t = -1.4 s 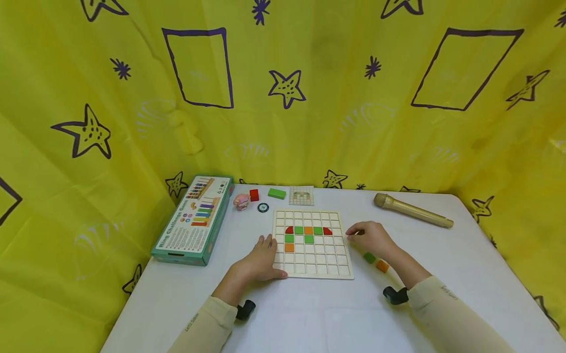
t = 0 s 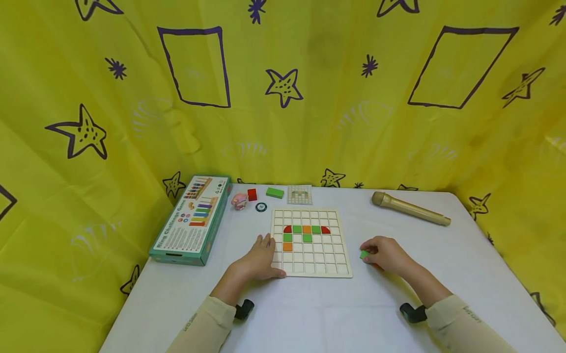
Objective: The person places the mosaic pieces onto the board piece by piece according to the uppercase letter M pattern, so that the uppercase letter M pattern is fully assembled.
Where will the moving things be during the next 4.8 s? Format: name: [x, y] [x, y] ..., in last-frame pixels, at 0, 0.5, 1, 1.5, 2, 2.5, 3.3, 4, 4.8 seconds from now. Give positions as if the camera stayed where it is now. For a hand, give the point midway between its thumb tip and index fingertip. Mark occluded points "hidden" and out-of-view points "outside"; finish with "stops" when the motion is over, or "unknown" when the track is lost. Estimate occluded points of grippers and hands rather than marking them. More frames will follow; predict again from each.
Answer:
green square mosaic tile: [364, 255] [364, 254] [354, 244] [338, 238] [329, 237] stops
right hand: [367, 257] [365, 256] [357, 243] [342, 236] [334, 235] [332, 237] [332, 238] [348, 241] [375, 255]

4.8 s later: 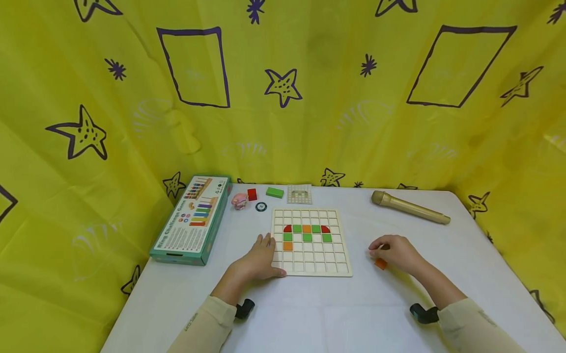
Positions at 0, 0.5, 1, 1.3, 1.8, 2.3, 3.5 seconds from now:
orange square mosaic tile: [380, 264] [380, 264] [379, 262] [379, 262] [374, 258] [356, 245] [329, 246]
right hand: [374, 254] [380, 261] [381, 264] [379, 264] [375, 258] [359, 244] [332, 244]

